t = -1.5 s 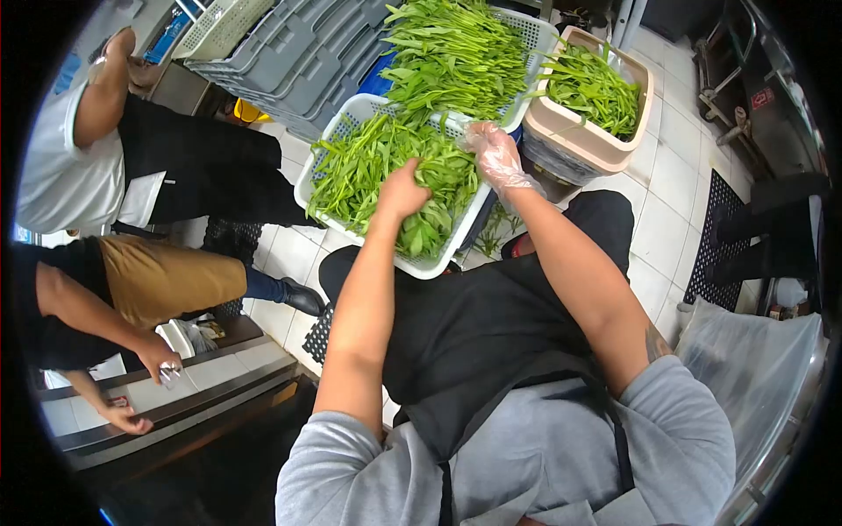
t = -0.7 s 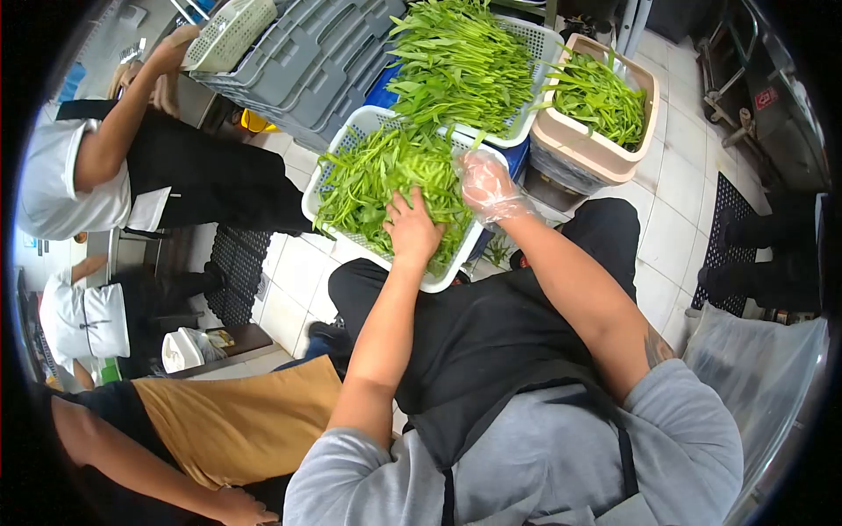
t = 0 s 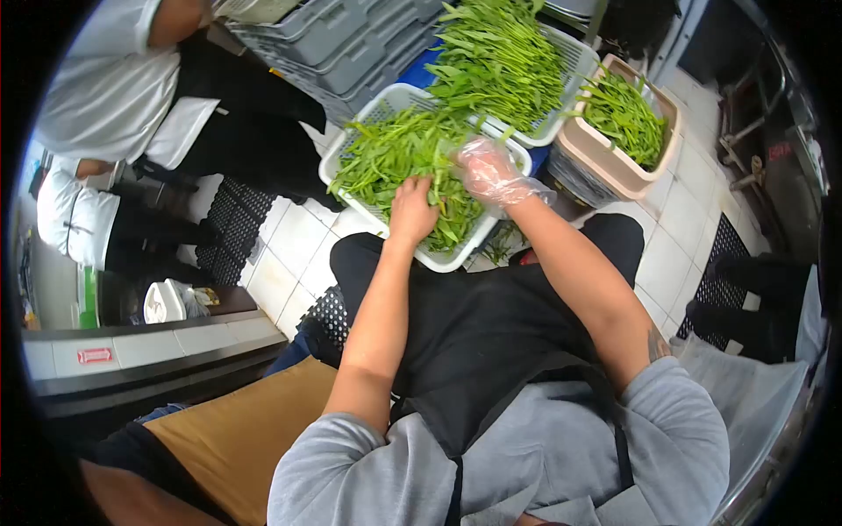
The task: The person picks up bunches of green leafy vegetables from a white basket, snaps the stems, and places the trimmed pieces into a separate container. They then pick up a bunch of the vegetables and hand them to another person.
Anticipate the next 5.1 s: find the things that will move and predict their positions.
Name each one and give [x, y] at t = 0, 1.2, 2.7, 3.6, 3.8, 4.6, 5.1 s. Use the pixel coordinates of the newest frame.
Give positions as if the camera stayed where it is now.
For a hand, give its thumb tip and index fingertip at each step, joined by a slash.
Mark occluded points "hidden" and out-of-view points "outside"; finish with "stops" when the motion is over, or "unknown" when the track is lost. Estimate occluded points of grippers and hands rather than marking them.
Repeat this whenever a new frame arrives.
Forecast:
bunch of green leafy stems: hidden [474, 128] [457, 157] [315, 96] [438, 153] [410, 165] [424, 179]
left hand: [440, 203]/[430, 175] [403, 186]/[396, 164] [469, 161]/[463, 153] [321, 101]/[318, 95] [440, 163]/[427, 148] [410, 166]/[404, 161] [435, 180]/[420, 177]
right hand: [467, 168]/[460, 159] [512, 101]/[515, 98] [492, 163]/[491, 158] [459, 196]/[469, 192] [466, 178]/[465, 171] [504, 166]/[503, 161] [480, 209]/[482, 205]

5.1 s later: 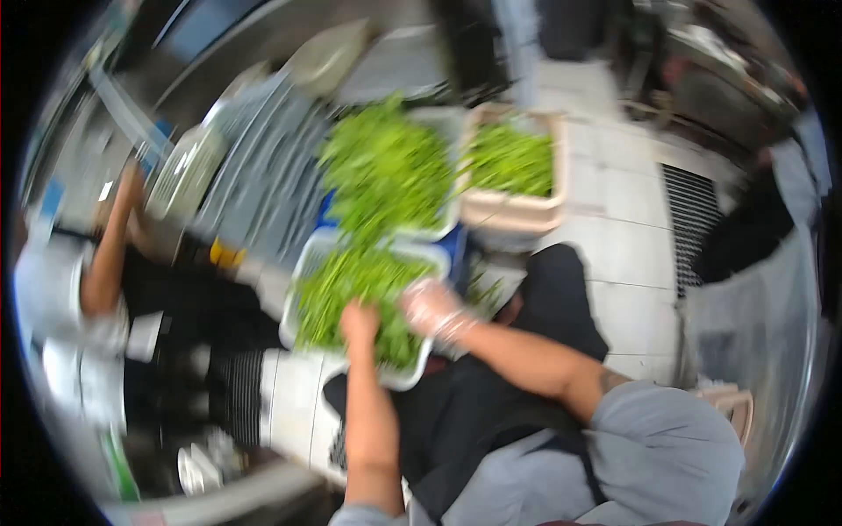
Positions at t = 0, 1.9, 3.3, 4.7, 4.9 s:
bunch of green leafy stems: [367, 305] hidden [314, 296] [328, 360] [336, 362]
left hand: [375, 302]/[363, 304] [363, 324]/[350, 323] [326, 291]/[323, 287] [318, 331]/[318, 334] [334, 339]/[328, 338]
right hand: [417, 314]/[417, 310] [407, 315]/[409, 308] [340, 256]/[325, 235] [335, 276]/[329, 255] [353, 272]/[349, 262]

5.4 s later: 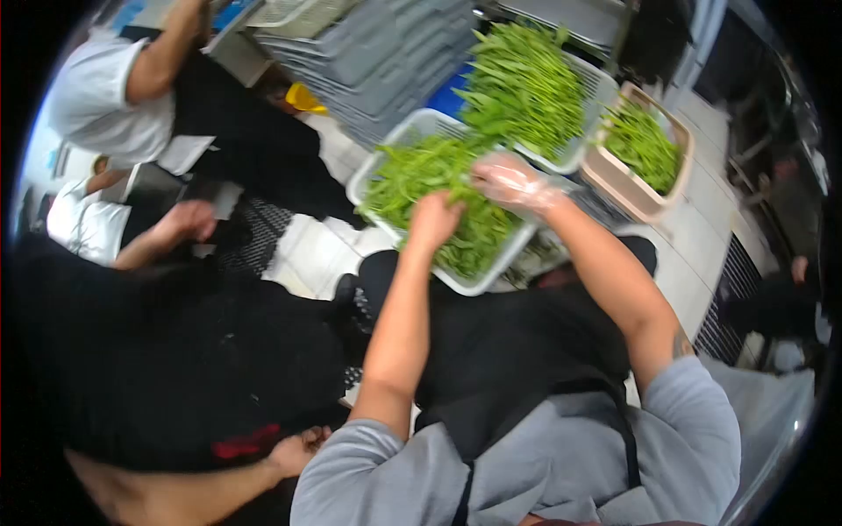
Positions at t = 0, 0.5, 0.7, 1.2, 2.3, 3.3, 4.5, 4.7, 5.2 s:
bunch of green leafy stems: [454, 201] [443, 227] [446, 238] [461, 239] [464, 239] [463, 241] [463, 238] [461, 231] [442, 200]
left hand: [463, 205]/[459, 198] [446, 228]/[447, 209] [451, 239]/[450, 220] [463, 238]/[459, 224] [470, 240]/[462, 226] [469, 240]/[462, 226] [469, 239]/[461, 223] [465, 232]/[458, 218] [451, 182]/[437, 178]
right hand: [481, 185]/[483, 181] [508, 208]/[508, 204] [511, 215]/[511, 209] [523, 218]/[524, 216] [528, 218]/[529, 212] [522, 219]/[523, 213] [523, 212]/[525, 210] [523, 207]/[520, 201] [519, 209]/[517, 201]

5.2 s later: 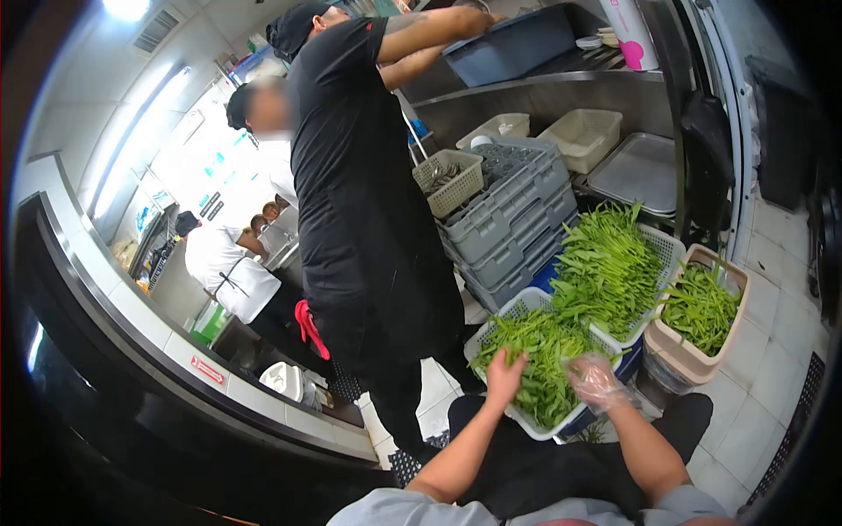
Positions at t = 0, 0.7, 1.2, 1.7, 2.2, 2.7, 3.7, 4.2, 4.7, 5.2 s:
bunch of green leafy stems: [514, 366] [509, 393] [512, 390] [511, 390] [499, 371] [260, 367] [152, 358] [194, 364] [245, 358] [320, 349]
left hand: [522, 354]/[515, 350] [518, 387]/[512, 381] [518, 382]/[512, 381] [518, 382]/[512, 378] [509, 366]/[504, 362] [178, 449]/[191, 427] [167, 402]/[190, 389] [194, 392]/[217, 380] [210, 374]/[233, 366] [308, 361]/[312, 356]
right hand: [572, 377]/[573, 371] [585, 381]/[588, 376] [589, 385]/[593, 383] [587, 382]/[592, 379] [620, 358]/[616, 362] unknown

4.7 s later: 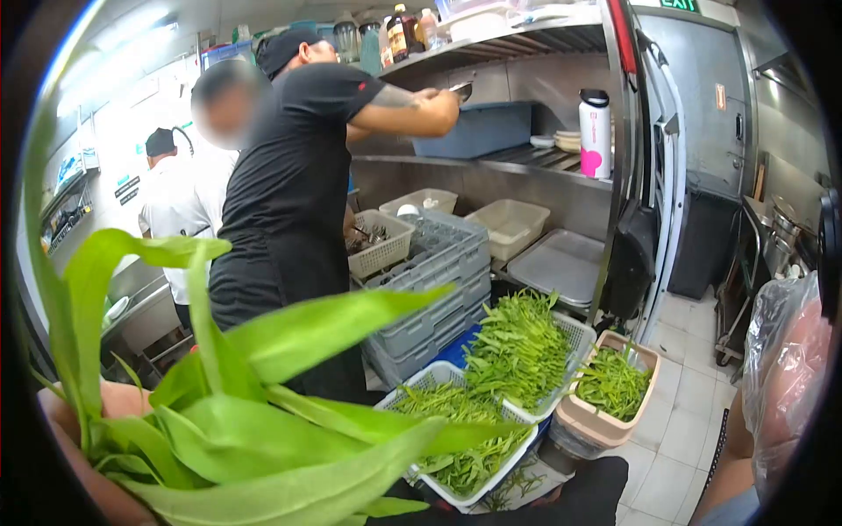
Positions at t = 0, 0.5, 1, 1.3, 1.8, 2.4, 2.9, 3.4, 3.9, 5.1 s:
bunch of green leafy stems: [230, 427] [288, 410] [422, 452] [422, 454] [420, 454] [463, 439] [474, 433] [480, 419] [473, 427] [403, 407]
left hand: [186, 458]/[193, 431] [273, 424]/[274, 416] [427, 454]/[423, 445] [428, 454]/[422, 447] [427, 454]/[419, 448] [467, 437]/[464, 433] [480, 436]/[476, 428] [484, 420]/[480, 414] [482, 433]/[480, 428] [418, 396]/[418, 394]
right hand: [700, 323]/[708, 288] [676, 374]/[690, 340] [482, 461]/[474, 445] [485, 462]/[481, 455] [497, 447]/[490, 442] [508, 438]/[501, 433] [505, 427]/[502, 425] [507, 420]/[505, 414] [497, 422]/[496, 404] [507, 409]/[518, 393]

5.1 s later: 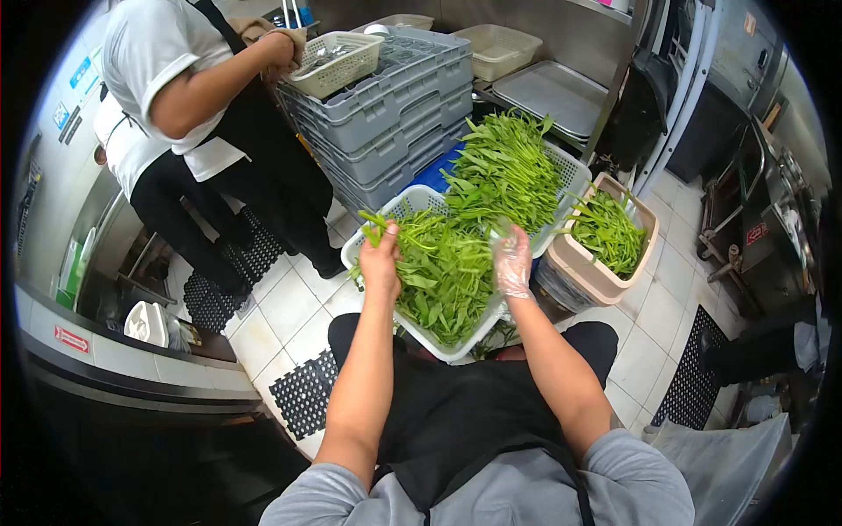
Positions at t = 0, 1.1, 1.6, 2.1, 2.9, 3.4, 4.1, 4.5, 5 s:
bunch of green leafy stems: [376, 241] [452, 262] [393, 297] [401, 302] [427, 288] [357, 260] [452, 281] [389, 308] [396, 318]
left hand: [393, 225]/[393, 223] [463, 266]/[458, 261] [397, 288]/[390, 290] [415, 289]/[412, 283] [432, 291]/[428, 279] [371, 249]/[354, 237] [450, 287]/[452, 280] [400, 304]/[399, 299] [404, 307]/[401, 301]
right hand: [497, 243]/[509, 225] [488, 262]/[489, 255] [454, 242]/[458, 233] [487, 257]/[488, 249] [449, 264]/[461, 256] [472, 271]/[484, 276] [475, 282]/[474, 274] [462, 263]/[467, 254] [488, 262]/[483, 257]

